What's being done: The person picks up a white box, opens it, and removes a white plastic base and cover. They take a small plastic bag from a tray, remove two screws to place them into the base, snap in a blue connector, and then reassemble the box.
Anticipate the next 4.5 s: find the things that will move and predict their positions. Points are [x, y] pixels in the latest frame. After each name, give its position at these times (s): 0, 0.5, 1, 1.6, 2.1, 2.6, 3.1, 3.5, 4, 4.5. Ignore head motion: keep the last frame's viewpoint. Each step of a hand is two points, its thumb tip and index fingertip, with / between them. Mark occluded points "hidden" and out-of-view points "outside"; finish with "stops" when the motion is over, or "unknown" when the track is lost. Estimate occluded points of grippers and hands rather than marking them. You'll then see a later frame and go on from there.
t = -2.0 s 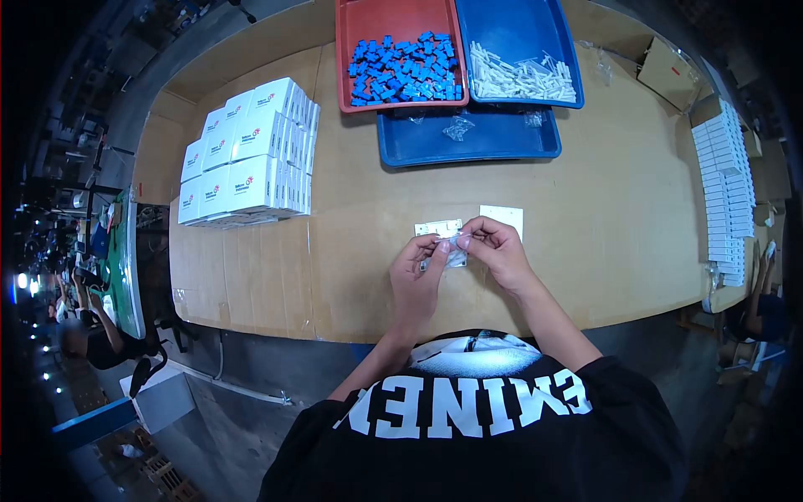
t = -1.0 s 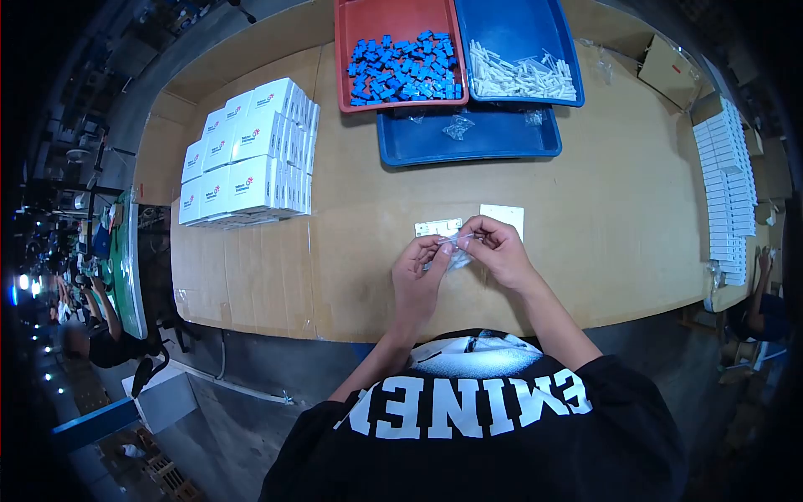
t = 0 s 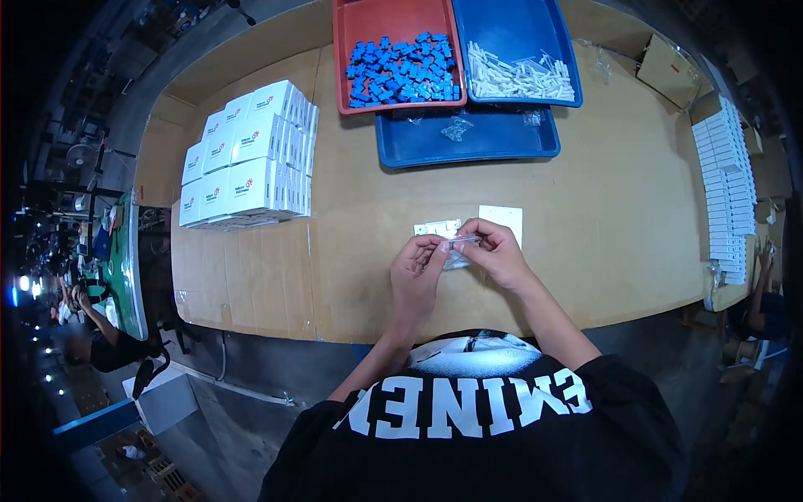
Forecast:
small clear plastic bag of screws and wall plugs: [455, 252] [456, 253] [455, 254] [449, 252] [449, 246] [457, 241] [447, 241] stops
left hand: [444, 247]/[443, 242] [449, 249]/[448, 244] [445, 250]/[445, 242] [428, 239]/[446, 239] [430, 239]/[439, 236] [437, 245]/[438, 237] [433, 249]/[430, 233] [429, 248]/[422, 231] [429, 244]/[422, 231] [435, 249]/[430, 235]

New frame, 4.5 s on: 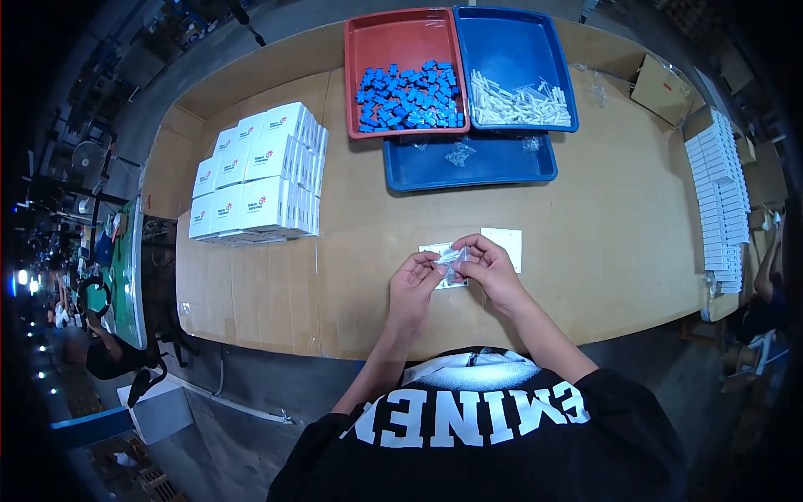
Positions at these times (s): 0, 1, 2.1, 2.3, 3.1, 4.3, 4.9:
left hand: [439, 269]/[435, 255] [425, 261]/[423, 247] [433, 271]/[434, 262] [431, 274]/[432, 266] [437, 295]/[437, 277] [446, 293]/[423, 255] [447, 292]/[424, 255]
right hand: [456, 265]/[454, 248] [457, 260]/[452, 252] [462, 270]/[459, 261] [459, 275]/[459, 268] [462, 277]/[461, 275] [386, 73]/[385, 68] [377, 74]/[376, 66]

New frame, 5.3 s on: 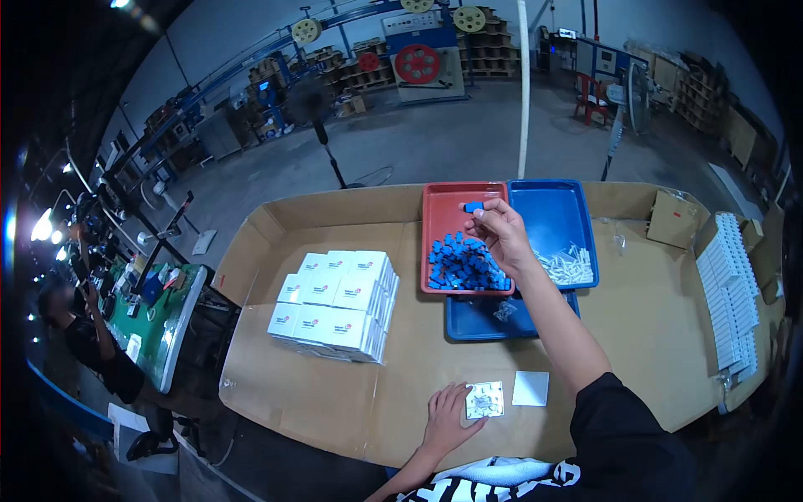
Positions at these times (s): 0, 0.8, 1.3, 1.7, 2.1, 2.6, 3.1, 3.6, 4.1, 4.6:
small clear plastic bag of screws and wall plugs: [484, 402] [484, 402] [484, 402] hidden hidden hidden hidden hidden [463, 382] [446, 395]
white square plastic base: [484, 399] [484, 399] [484, 399] [476, 401] [475, 401] [475, 401] [475, 401] [474, 396] [463, 380] [451, 395]
blue connector: [473, 207] [506, 369] [493, 378] [471, 390] [468, 390] [466, 390] [465, 389] [460, 377] [455, 365] [466, 389]
left hand: [485, 418]/[470, 389] [482, 417]/[467, 386] [482, 416]/[462, 383] [482, 417]/[461, 381] [479, 419]/[461, 382] [478, 418]/[460, 382] [473, 416]/[458, 383] [466, 414]/[457, 385] [474, 403]/[450, 377] [430, 394]/[428, 379]
right hand: [478, 212]/[482, 208] [516, 367]/[505, 366] [495, 385]/[497, 370] [476, 397]/[475, 385] [472, 398]/[469, 388] [471, 398]/[469, 389] [469, 408]/[467, 390] [465, 405]/[465, 385] [528, 410]/[528, 386] [528, 392]/[525, 389]

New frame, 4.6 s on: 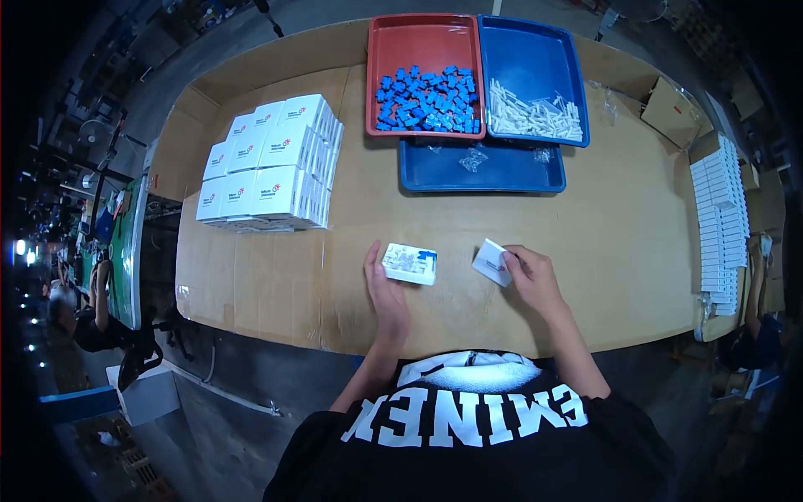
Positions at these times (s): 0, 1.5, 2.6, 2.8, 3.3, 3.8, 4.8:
small clear plastic bag of screws and wall plugs: [404, 264] [456, 279] [473, 294] [474, 293] [472, 287] [469, 287] [464, 292]
white square plastic base: [409, 264] [456, 284] [470, 300] stops
white square plastic cover with logo: [494, 262] [526, 237] [487, 259] [492, 257] [500, 254] [482, 264] [474, 283]
blue connector: [427, 256] [476, 297] [488, 316] [487, 314] [494, 305] stops
left hand: [382, 264]/[380, 244] [429, 263]/[467, 254] [470, 291]/[475, 279] [470, 291]/[475, 277] [447, 268]/[478, 254] [442, 267]/[482, 266] [447, 267]/[481, 266]
right hand: [504, 263]/[501, 259] [560, 224]/[524, 203] [498, 248]/[471, 237] [503, 246]/[477, 235] [512, 246]/[487, 228] [487, 268]/[467, 248] [469, 280]/[455, 272]

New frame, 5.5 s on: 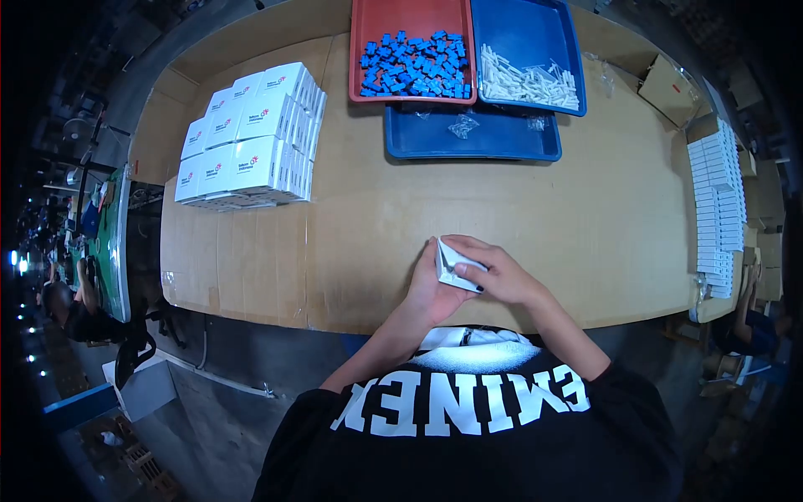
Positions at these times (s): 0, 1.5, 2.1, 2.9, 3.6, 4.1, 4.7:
white square plastic base: [455, 270] [460, 282] [474, 257] [455, 243] [478, 261] [478, 265] [468, 268]
white square plastic cover with logo: [463, 264] [466, 279] [475, 265] [456, 246] [478, 274] [478, 274] [462, 261]
left hand: [432, 239]/[469, 237] [428, 242]/[472, 242] [471, 269]/[473, 242] [442, 249]/[442, 224] [472, 282]/[475, 249] [471, 283]/[473, 251] [465, 281]/[463, 258]
right hand: [457, 268]/[443, 245] [461, 316]/[444, 260] [494, 261]/[484, 234] [472, 266]/[472, 239] [494, 278]/[487, 249] [491, 284]/[487, 255] [476, 281]/[475, 254]

